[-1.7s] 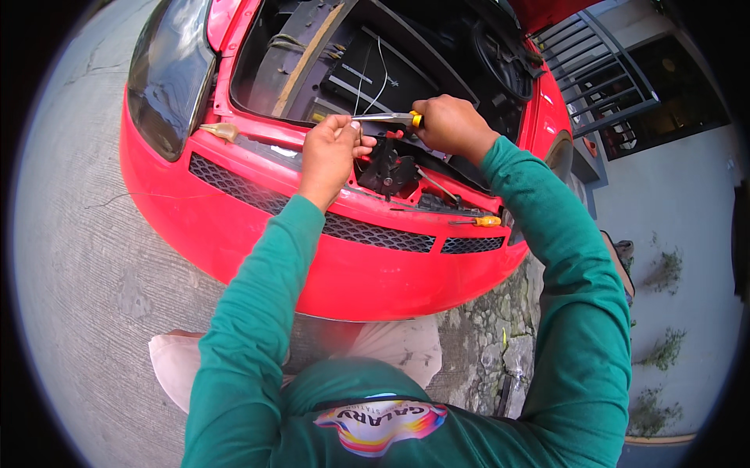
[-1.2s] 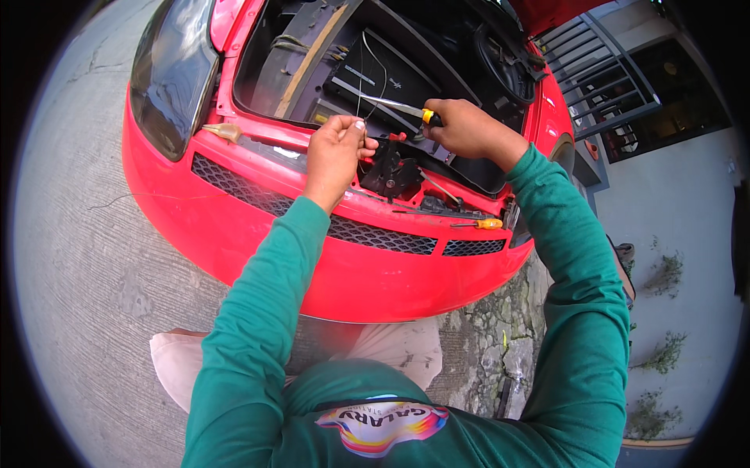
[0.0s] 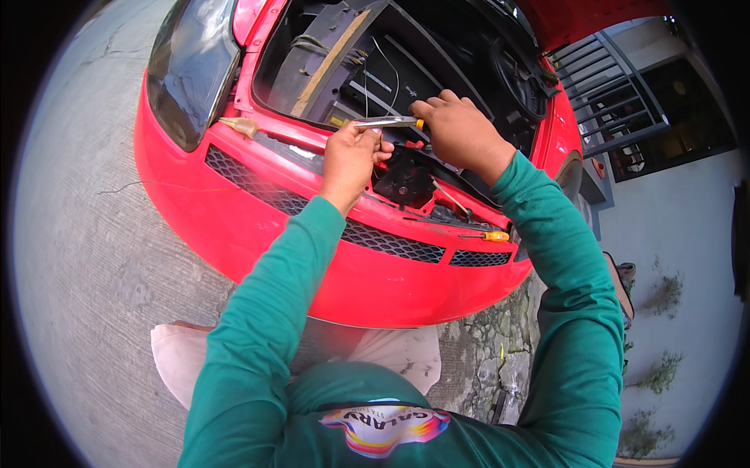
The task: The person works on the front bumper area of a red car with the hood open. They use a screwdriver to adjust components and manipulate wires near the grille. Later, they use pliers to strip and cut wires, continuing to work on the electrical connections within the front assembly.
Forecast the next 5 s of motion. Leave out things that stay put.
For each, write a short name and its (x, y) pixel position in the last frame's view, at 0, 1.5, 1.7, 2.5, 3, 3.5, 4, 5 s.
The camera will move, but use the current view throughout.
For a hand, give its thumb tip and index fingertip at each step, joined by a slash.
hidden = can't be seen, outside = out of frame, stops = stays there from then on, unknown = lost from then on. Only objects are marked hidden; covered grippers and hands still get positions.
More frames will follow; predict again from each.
yellow-handled needle-nose pliers: (412, 122) (402, 128) (402, 127) (406, 128) (412, 130) (415, 132) (418, 134) (421, 139)
left hand: (376, 127)/(381, 128) (380, 130)/(389, 129) (381, 129)/(389, 128) (385, 130)/(389, 130) (391, 132)/(393, 134) (395, 133)/(395, 138) (397, 134)/(396, 140) (404, 136)/(399, 139)
right hand: (435, 131)/(422, 114) (424, 142)/(410, 122) (423, 139)/(413, 120) (425, 143)/(421, 128) (432, 142)/(427, 132) (439, 152)/(436, 148) (435, 148)/(433, 143) (443, 161)/(444, 158)

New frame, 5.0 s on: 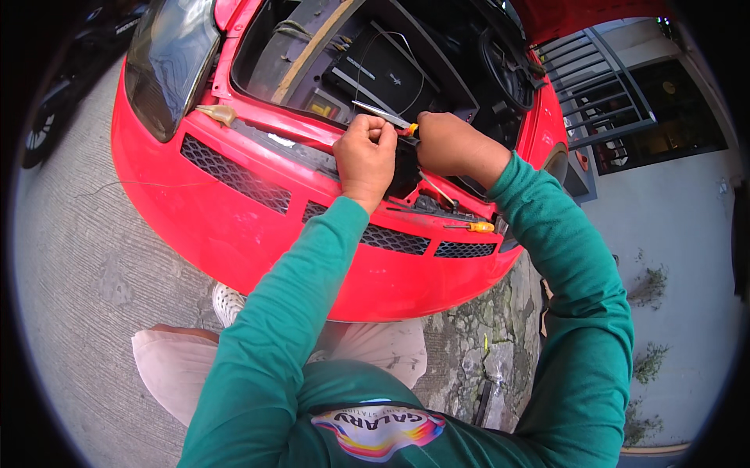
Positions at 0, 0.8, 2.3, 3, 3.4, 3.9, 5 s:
yellow-handled needle-nose pliers: (407, 126) (406, 120) (403, 124) (460, 144) (462, 154) (489, 158) (413, 121)
right hand: (429, 149)/(430, 146) (429, 145)/(431, 143) (412, 145)/(417, 144) (469, 165)/(465, 153) (470, 186)/(473, 167) (479, 184)/(481, 168) (440, 141)/(440, 127)

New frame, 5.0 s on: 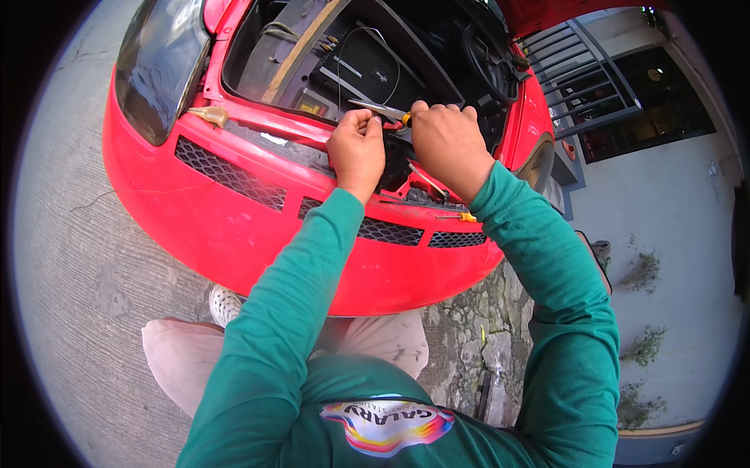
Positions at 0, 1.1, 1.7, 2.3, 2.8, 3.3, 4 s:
yellow-handled needle-nose pliers: (402, 116) (410, 123) (482, 174) (467, 206) (479, 198) (410, 217) (315, 168)
thin looped metal wire: (339, 77) (343, 77) (347, 76) (346, 67) (345, 73) (326, 79) (338, 49)
left hand: (376, 117)/(372, 115) (377, 119)/(374, 117) (370, 119)/(373, 114) (357, 128)/(358, 116) (353, 123)/(345, 116) (343, 120)/(331, 128) (329, 99)/(314, 95)
right hand: (429, 134)/(428, 121) (432, 142)/(425, 124) (486, 191)/(483, 175) (472, 220)/(471, 201) (481, 214)/(480, 195) (409, 235)/(409, 209) (300, 181)/(290, 177)

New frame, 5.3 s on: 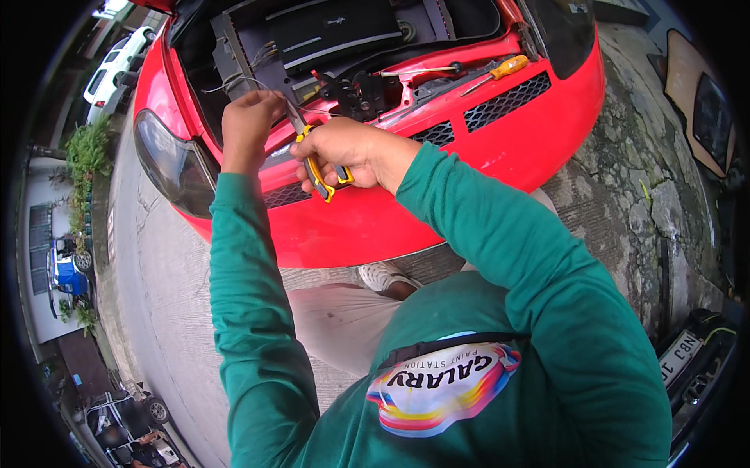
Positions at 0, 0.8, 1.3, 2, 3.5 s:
yellow-handled needle-nose pliers: (306, 138) (308, 135) (461, 80) hidden (497, 40)
thin looped metal wire: (234, 81) (236, 84) (244, 80) (268, 76) (283, 98)
left hand: (277, 95)/(281, 96) (280, 95)/(283, 95) (292, 98)/(296, 100) (317, 86)/(321, 86) (241, 255)/(238, 256)
right hand: (293, 150)/(296, 160) (297, 150)/(303, 161) (480, 95)/(467, 78) (417, 48)/(384, 30) (365, 95)/(353, 79)

